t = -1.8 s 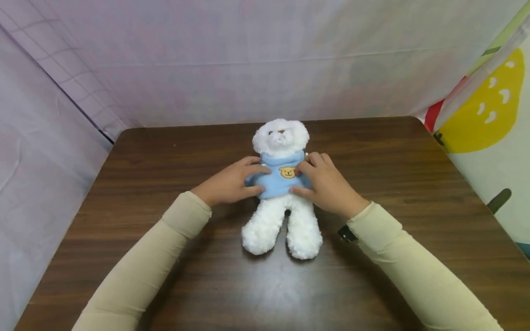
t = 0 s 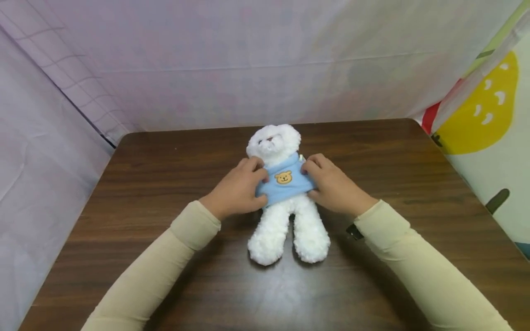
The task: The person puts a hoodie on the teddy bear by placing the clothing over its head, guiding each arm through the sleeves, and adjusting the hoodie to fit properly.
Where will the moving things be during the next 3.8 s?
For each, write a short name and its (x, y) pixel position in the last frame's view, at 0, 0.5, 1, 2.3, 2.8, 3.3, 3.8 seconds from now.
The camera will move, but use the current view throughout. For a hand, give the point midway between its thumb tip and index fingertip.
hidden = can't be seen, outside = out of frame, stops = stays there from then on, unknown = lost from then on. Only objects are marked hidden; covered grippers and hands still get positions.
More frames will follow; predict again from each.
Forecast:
light blue toy hoodie: (283, 180) (295, 177) (291, 175) (293, 178) (293, 179) (297, 177) (300, 184)
left hand: (275, 187) (296, 187) (294, 187) (285, 189) (284, 190) (305, 178) (298, 183)
right hand: (313, 181) (325, 173) (325, 182) (332, 174) (334, 167) (324, 171) (342, 170)

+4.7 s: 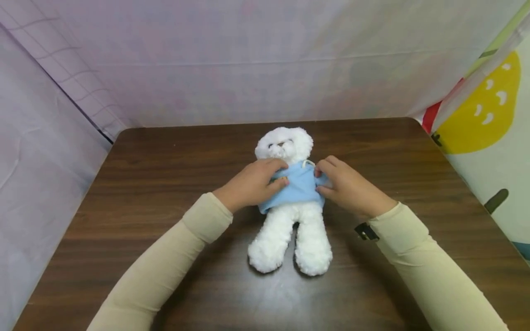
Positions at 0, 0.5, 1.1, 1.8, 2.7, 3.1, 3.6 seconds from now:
left hand: (295, 174) (299, 170) (282, 189) (287, 186) (284, 180) stops
right hand: (322, 182) (323, 178) (305, 181) (305, 185) stops

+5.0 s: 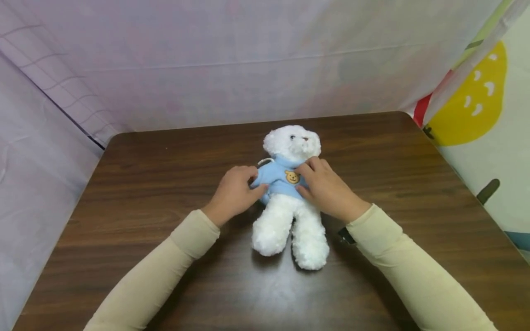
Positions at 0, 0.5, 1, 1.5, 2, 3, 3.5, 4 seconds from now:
white teddy bear: (291, 191) (290, 191) (291, 191) (290, 190) (289, 191) (288, 191) (285, 190) (279, 188)
left hand: (265, 186) (268, 185) (263, 180) (249, 174) (262, 185) (258, 180) (249, 175) (241, 176)
right hand: (302, 179) (301, 180) (301, 180) (301, 181) (299, 181) (297, 181) (299, 181) (315, 173)

